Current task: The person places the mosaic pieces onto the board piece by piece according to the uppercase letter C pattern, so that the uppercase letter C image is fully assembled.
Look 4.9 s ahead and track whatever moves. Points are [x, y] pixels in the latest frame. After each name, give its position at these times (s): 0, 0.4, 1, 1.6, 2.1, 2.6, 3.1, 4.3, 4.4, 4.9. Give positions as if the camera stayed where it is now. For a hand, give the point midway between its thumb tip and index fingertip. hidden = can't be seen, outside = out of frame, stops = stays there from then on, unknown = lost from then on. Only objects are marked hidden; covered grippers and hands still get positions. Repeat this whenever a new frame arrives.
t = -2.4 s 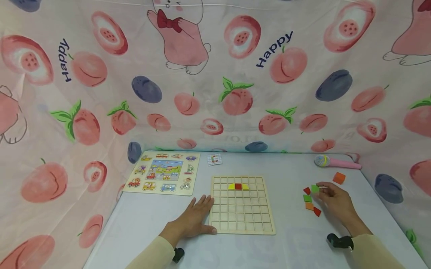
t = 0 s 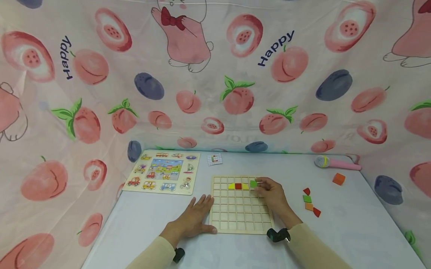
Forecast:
green square tile: [253, 184] [241, 186] [234, 188] [231, 192] stops
right hand: [256, 183] [244, 186] [236, 188] [234, 191] [234, 192] [234, 192] [234, 192] [249, 184] [255, 183] [292, 186]

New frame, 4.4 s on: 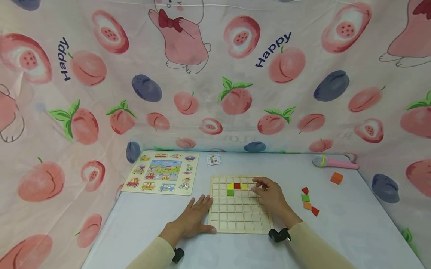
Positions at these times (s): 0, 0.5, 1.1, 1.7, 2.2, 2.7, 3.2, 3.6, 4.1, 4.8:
green square tile: [306, 198] [306, 198] [306, 198] [296, 196] [296, 195] [296, 194] [294, 187] [286, 183] [275, 179] [260, 181]
right hand: [254, 184] [290, 187] [314, 196] [304, 194] [299, 196] [298, 194] [297, 186] [289, 182] [278, 179] [262, 181]

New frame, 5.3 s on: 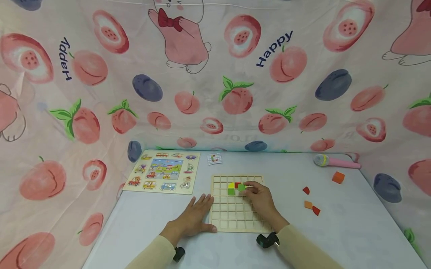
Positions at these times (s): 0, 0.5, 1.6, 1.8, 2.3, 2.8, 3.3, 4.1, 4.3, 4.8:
green square tile: [242, 188] [234, 196] [231, 199] stops
right hand: [244, 187] [236, 196] [234, 199] [234, 199] [234, 199] [239, 192] [264, 188] [312, 201] [315, 207] [319, 209]

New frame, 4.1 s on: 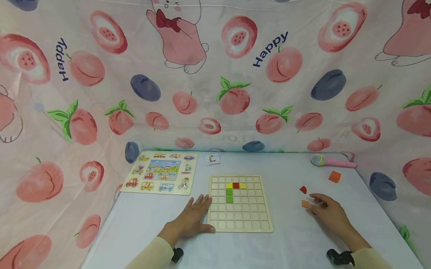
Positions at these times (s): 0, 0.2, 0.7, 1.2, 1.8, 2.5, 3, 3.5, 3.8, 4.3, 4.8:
red quarter-circle tile: [313, 209] [313, 209] [313, 209] [313, 209] [313, 207] [309, 197] [293, 189] [263, 187] [245, 191] [231, 204] [230, 207]
right hand: [309, 200] [312, 206] [316, 208] [316, 207] [315, 207] [313, 197] [296, 189] [266, 188] [247, 193] [233, 204] [232, 207]

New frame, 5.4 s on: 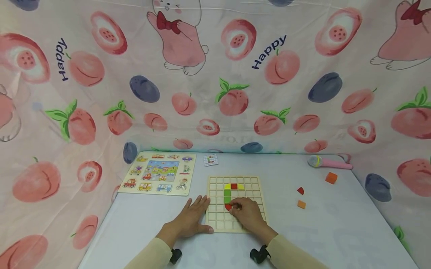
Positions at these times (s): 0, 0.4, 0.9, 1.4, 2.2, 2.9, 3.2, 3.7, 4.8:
light orange square tile: [302, 205] [302, 205] [302, 205] [302, 205] [302, 205] [302, 205] [302, 205] [301, 203] [292, 190]
right hand: [231, 208] [231, 208] [231, 207] [235, 200] [261, 190] [305, 198] [304, 202] [302, 203] [294, 190]

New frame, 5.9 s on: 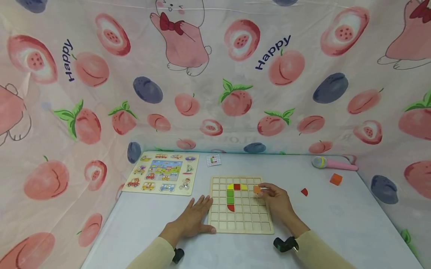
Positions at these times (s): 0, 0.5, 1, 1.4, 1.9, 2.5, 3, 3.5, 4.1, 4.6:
light orange square tile: [257, 190] [247, 196] [240, 205] [239, 208] stops
right hand: [260, 189] [249, 196] [242, 205] [241, 208] [241, 209] [240, 205] [263, 189] [301, 184] [308, 191] [302, 192]

